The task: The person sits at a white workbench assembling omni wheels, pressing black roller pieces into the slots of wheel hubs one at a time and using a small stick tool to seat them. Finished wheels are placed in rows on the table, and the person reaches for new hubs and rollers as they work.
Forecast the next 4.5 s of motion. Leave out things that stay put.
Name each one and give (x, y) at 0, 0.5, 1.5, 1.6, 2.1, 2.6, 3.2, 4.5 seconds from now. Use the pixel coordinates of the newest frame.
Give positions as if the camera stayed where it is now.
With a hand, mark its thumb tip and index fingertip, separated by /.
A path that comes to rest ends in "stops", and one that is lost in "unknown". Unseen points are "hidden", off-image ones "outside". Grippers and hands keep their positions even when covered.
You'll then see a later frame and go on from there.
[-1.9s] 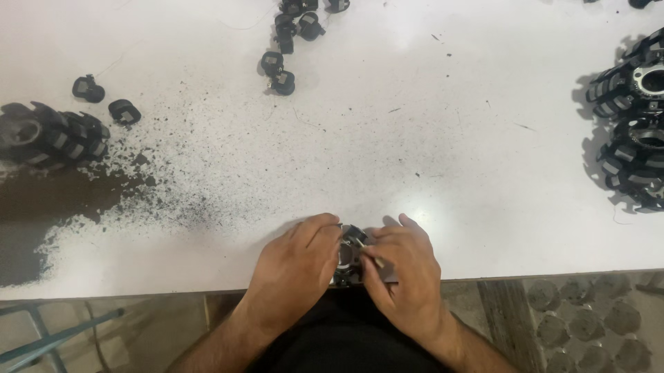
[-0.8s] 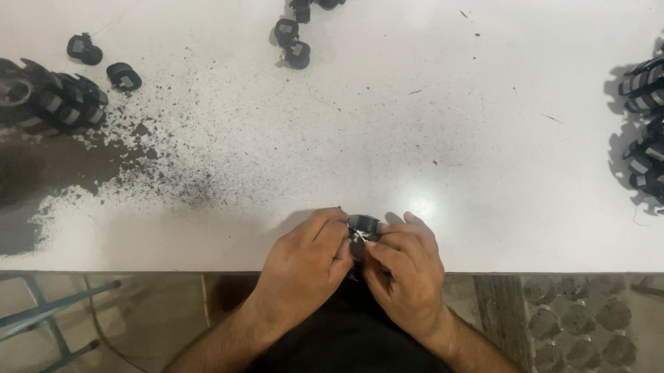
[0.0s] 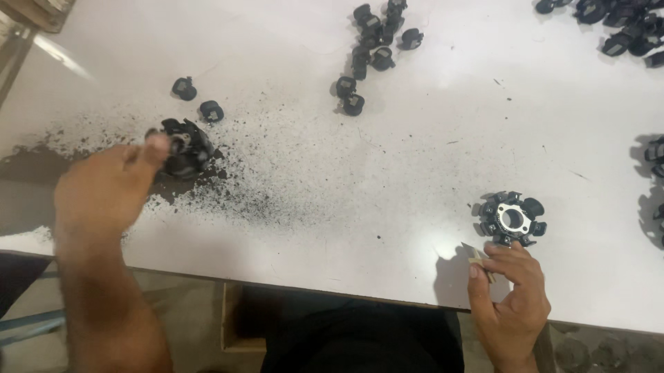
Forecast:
small stick tool: (478, 260) (478, 263) (481, 277) (478, 282) (435, 304) (429, 310) (431, 300) (435, 289)
black wheel with metal hub: (176, 145) (305, 176) (398, 251) (403, 267) (403, 281) stops
black wheel with metal hub: (193, 156) (221, 173) (269, 214) stops
left hand: (160, 147)/(142, 167) (245, 184)/(233, 124) (410, 296)/(392, 209) (406, 306)/(397, 220) (406, 290)/(404, 272) (402, 291)/(403, 276) (402, 285)/(400, 280) (399, 274)/(397, 256)
right hand: (475, 264)/(489, 261) (477, 269)/(490, 262) (478, 285)/(492, 278) (474, 289)/(489, 283) (426, 304)/(438, 297) (417, 302)/(429, 294) (420, 300)/(432, 286) (423, 285)/(437, 276)

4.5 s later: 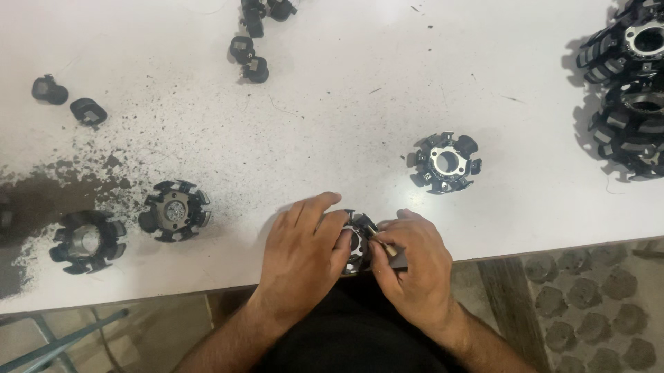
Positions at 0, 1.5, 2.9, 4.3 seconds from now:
small stick tool: (384, 245) (364, 236) (405, 230) (358, 255)
black wheel with metal hub: (351, 241) (353, 241) (402, 203) (403, 206)
black wheel with metal hub: (174, 210) (174, 210) (289, 229) (324, 246)
left hand: (348, 237)/(342, 219) (343, 251)/(339, 238) (332, 262)/(299, 182) (335, 256)/(327, 232)
right hand: (373, 242)/(382, 232) (366, 248)/(368, 240) (395, 231)/(404, 226) (356, 261)/(360, 251)

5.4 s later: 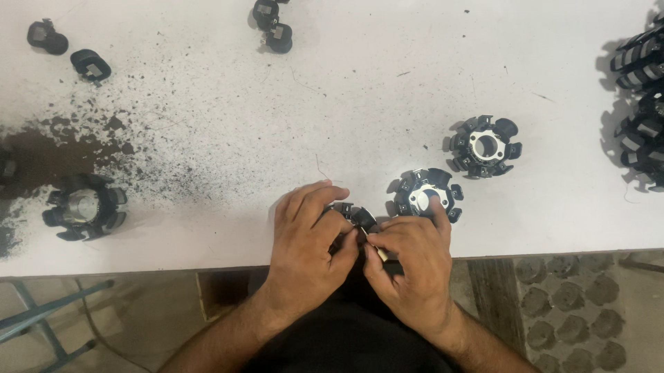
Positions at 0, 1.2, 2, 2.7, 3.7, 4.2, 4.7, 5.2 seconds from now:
small stick tool: (376, 247) (382, 238) (381, 237) (368, 241) (367, 243) (361, 242) (410, 234) (460, 170)
black wheel with metal hub: (425, 199) (425, 199) (425, 199) (425, 199) (425, 199) (425, 199) (425, 199) (493, 150)
black wheel with metal hub: (349, 234) (346, 235) (343, 234) (351, 241) (349, 239) (347, 239) (388, 229) (436, 175)
black wheel with metal hub: (84, 206) (84, 206) (84, 206) (84, 206) (84, 206) (84, 206) (84, 206) (291, 235)
left hand: (352, 233)/(348, 229) (342, 220)/(339, 207) (332, 225)/(332, 215) (336, 232)/(333, 218) (339, 230)/(335, 221) (331, 237)/(333, 225) (219, 200)/(171, 178) (309, 266)/(294, 186)
right hand: (369, 246)/(374, 238) (373, 237)/(378, 228) (368, 237)/(374, 228) (363, 244)/(368, 239) (363, 246)/(369, 243) (359, 249)/(364, 244) (398, 228)/(406, 224) (451, 174)/(464, 167)

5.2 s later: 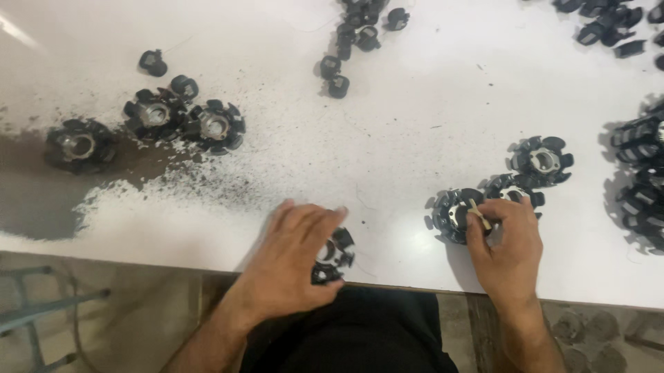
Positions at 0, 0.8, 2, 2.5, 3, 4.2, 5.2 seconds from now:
small stick tool: (479, 214) (394, 275) (394, 270) (402, 262) (402, 262) (393, 277) (454, 243)
black wheel with metal hub: (459, 216) (483, 200) stops
black wheel with metal hub: (326, 253) (368, 254) (368, 251) (370, 254) (370, 255) (374, 265) (437, 240)
left hand: (335, 286)/(334, 209) (369, 260)/(367, 245) (369, 252)/(367, 245) (368, 250)/(365, 232) (364, 246)/(365, 233) (359, 263)/(362, 247) (247, 137)/(185, 96)
right hand: (471, 217)/(484, 212) (384, 273)/(393, 263) (385, 271)/(391, 261) (395, 260)/(402, 251) (391, 259)/(400, 248) (383, 276)/(390, 268) (444, 241)/(453, 233)

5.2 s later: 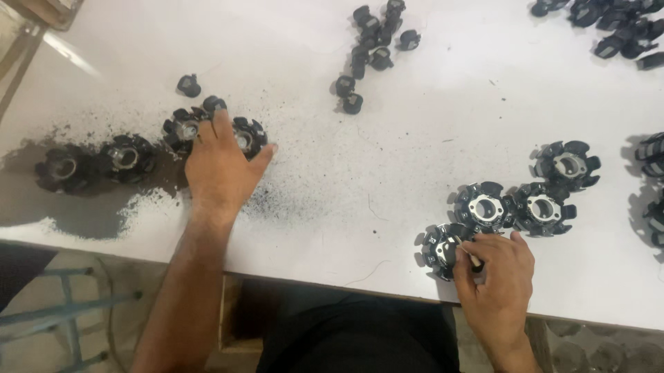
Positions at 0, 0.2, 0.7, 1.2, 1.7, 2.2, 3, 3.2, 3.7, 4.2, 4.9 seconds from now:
small stick tool: (469, 255) (487, 244) (485, 267) (429, 283) (420, 271) (422, 294) (417, 285) (418, 286) (418, 285) (434, 285) (424, 276)
black wheel with metal hub: (450, 252) (468, 241) (495, 231) stops
black wheel with metal hub: (242, 139) (302, 165) (355, 238) (384, 268) (390, 271) (394, 271) (393, 270) (395, 269) (393, 266) stops
left hand: (268, 150)/(215, 113) (294, 196)/(280, 143) (343, 289)/(373, 227) (403, 298)/(379, 252) (362, 276)/(355, 273) (396, 279)/(398, 259) (399, 279)/(395, 266) (394, 272)/(388, 268) (392, 269)/(391, 259) (385, 258)/(378, 240) (379, 258)/(381, 247)
right hand: (458, 253)/(468, 245) (474, 241)/(484, 232) (479, 269)/(492, 264) (422, 285)/(431, 278) (412, 271)/(420, 261) (411, 292)/(421, 282) (409, 286)/(416, 274) (410, 286)/(417, 276) (410, 284)/(417, 275) (424, 282)/(436, 275) (412, 272)/(420, 265)

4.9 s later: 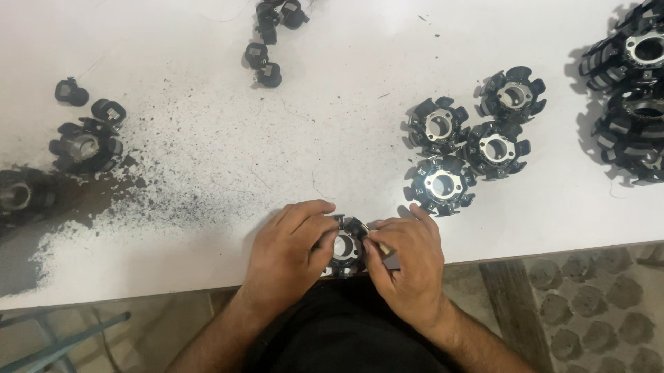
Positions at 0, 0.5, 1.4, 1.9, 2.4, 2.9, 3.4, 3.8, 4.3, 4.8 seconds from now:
small stick tool: (380, 245) (374, 251) (359, 249) (420, 217) (431, 187) (428, 230) (380, 234) (381, 244) (374, 248) (373, 248)
black wheel with metal hub: (442, 184) (442, 184) (442, 184) (442, 184) (461, 167) (499, 157) stops
black wheel with metal hub: (342, 246) (347, 250) (347, 251) (398, 219) (410, 194) (438, 169) stops
black wheel with metal hub: (85, 147) (85, 147) (85, 147) (85, 147) (210, 175) (343, 238) stops
left hand: (331, 236)/(331, 225) (336, 243)/(336, 227) (338, 253)/(335, 236) (174, 155)/(89, 122) (233, 203)/(204, 131) (373, 263)/(331, 204) (312, 263)/(302, 245) (351, 243)/(344, 222) (345, 240)/(341, 227) (349, 236)/(343, 233)
right hand: (368, 242)/(373, 234) (365, 251)/(371, 243) (356, 258)/(359, 251) (408, 217)/(413, 210) (422, 189)/(426, 179) (423, 234)/(438, 228) (370, 235)/(375, 223) (373, 245)/(379, 236) (365, 246)/(369, 237) (365, 248)/(368, 238)

